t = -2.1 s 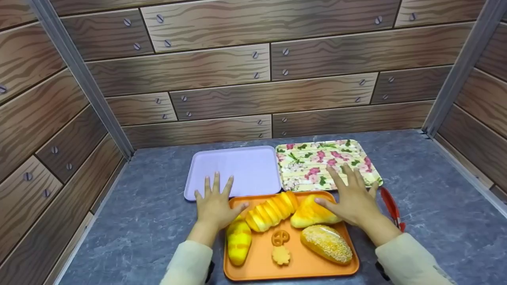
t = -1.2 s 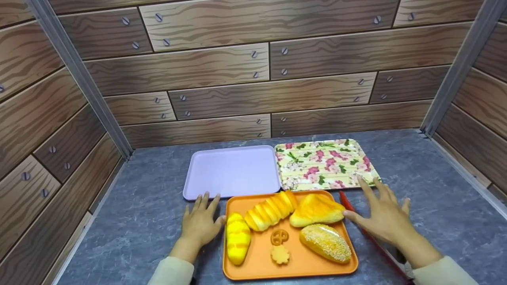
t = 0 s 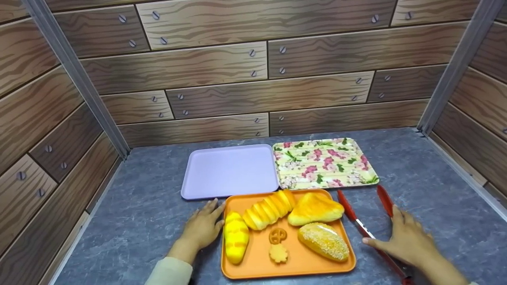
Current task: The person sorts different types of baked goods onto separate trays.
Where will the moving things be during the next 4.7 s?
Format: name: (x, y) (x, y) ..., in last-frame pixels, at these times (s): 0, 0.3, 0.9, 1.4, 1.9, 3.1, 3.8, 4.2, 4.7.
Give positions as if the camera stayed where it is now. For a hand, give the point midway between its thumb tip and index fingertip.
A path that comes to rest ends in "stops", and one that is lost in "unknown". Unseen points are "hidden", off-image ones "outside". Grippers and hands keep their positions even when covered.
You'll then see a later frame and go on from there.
red tongs: (381, 231) (381, 231) (379, 236) (384, 236) (389, 226) (356, 218) (360, 238) (361, 242) (361, 234)
oval sesame bread: (324, 242) (324, 242) (324, 242) (324, 242) (324, 242) (324, 242) (324, 242) (324, 241) (323, 232)
right hand: (384, 223) (387, 226) (385, 227) (390, 227) (399, 219) (381, 234) (386, 250) (382, 252) (383, 244)

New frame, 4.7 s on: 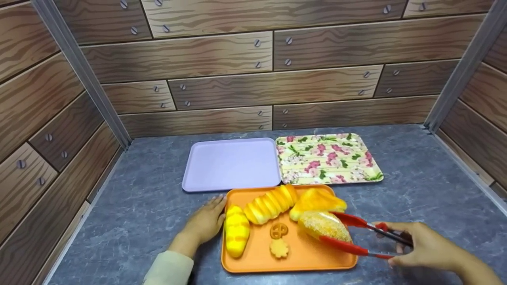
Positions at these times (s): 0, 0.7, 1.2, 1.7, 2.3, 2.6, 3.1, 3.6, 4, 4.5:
red tongs: (380, 243) (375, 195) (381, 182) (380, 179) (379, 181) (385, 180) (391, 179) (381, 193) (374, 209) (367, 219)
oval sesame bread: (325, 228) (331, 169) (343, 158) (354, 156) (356, 158) stops
right hand: (386, 242) (379, 199) (385, 185) (384, 182) (384, 186) (390, 183) (397, 183) (384, 193) (376, 210) (370, 217)

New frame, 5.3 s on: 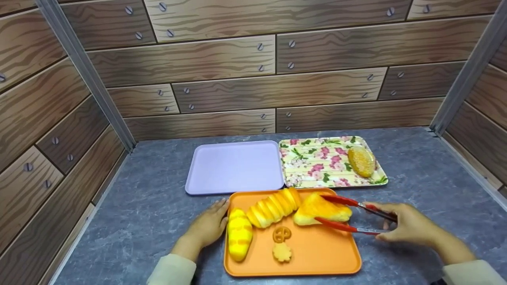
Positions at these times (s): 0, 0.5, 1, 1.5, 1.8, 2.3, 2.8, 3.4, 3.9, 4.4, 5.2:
red tongs: (371, 221) (376, 215) (373, 201) (372, 191) (366, 185) (356, 179) (353, 179) (352, 176) (356, 176) (351, 192) (334, 209)
triangular bread: (322, 209) (327, 202) (330, 180) (336, 167) (336, 162) (333, 159) stops
right hand: (375, 222) (382, 216) (379, 203) (375, 194) (371, 189) (362, 182) (359, 182) (359, 179) (364, 178) (358, 192) (337, 209)

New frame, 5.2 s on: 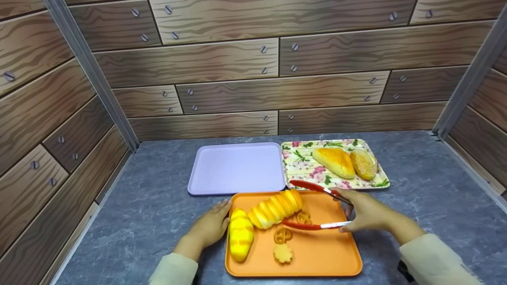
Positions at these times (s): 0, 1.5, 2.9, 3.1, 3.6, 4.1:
red tongs: (336, 211) (337, 208) (330, 185) (330, 185) (330, 188) (333, 188)
orange ridged bread roll: (275, 209) (280, 198) (300, 157) (301, 157) (302, 162) (304, 164)
right hand: (338, 212) (341, 213) (334, 192) (334, 192) (335, 197) (336, 199)

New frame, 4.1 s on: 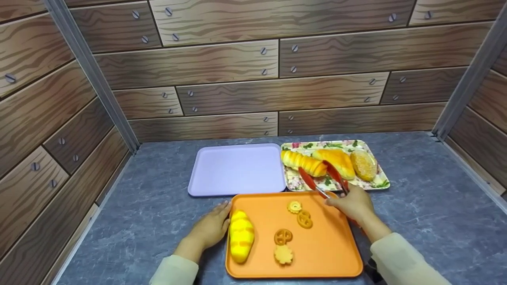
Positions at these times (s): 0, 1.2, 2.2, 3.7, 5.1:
red tongs: (333, 189) (311, 212) (284, 247) (311, 218) (344, 182)
yellow striped bread roll: (241, 237) (241, 237) (241, 237) (266, 205) (302, 176)
right hand: (336, 200) (315, 214) (289, 250) (313, 226) (347, 187)

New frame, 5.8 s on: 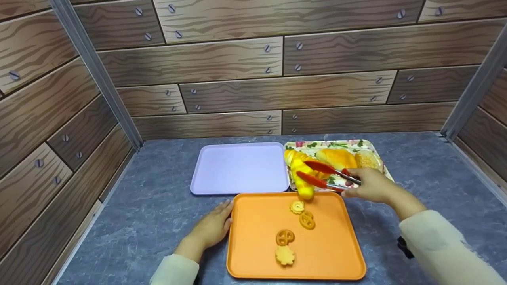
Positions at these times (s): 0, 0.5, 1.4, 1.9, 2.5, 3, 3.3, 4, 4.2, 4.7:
red tongs: (343, 182) (340, 184) (340, 195) (342, 198) (347, 200) (354, 224) (354, 234) (352, 235) (352, 235) (348, 227)
pretzel-shaped cookie: (307, 220) (307, 220) (307, 220) (307, 220) (307, 220) (307, 220) (307, 220) (307, 220) (306, 221) (300, 211)
right hand: (347, 186) (345, 186) (343, 200) (344, 205) (351, 207) (359, 225) (359, 236) (357, 239) (356, 240) (352, 232)

